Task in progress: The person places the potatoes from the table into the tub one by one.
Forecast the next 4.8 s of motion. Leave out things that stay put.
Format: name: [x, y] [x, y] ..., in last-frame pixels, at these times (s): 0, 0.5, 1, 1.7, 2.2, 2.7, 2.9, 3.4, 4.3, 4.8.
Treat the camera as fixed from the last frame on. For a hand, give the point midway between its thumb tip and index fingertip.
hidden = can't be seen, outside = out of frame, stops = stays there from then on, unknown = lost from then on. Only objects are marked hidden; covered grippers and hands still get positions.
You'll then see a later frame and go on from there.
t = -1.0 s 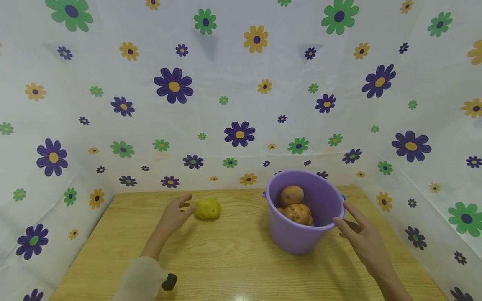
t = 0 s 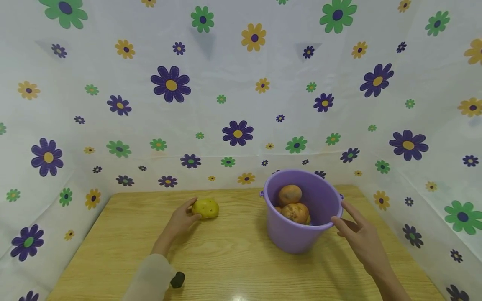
yellow potato: [205, 208] [207, 208] [208, 208] [207, 206] [208, 198] [209, 192] [211, 190] [215, 187] [258, 186] [277, 187]
left hand: [201, 204] [204, 207] [205, 206] [203, 204] [205, 197] [205, 190] [206, 188] [211, 186] [252, 183] [273, 184]

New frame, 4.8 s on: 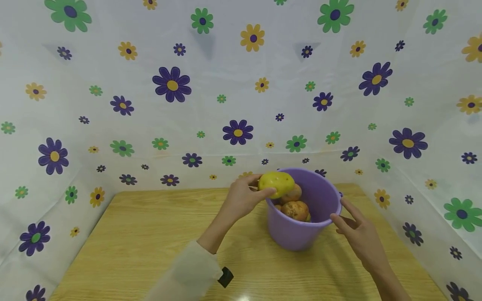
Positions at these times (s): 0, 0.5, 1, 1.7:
yellow potato: [276, 185] [296, 188] [311, 199] [316, 212]
left hand: [272, 182] [292, 187] [306, 193] [301, 195]

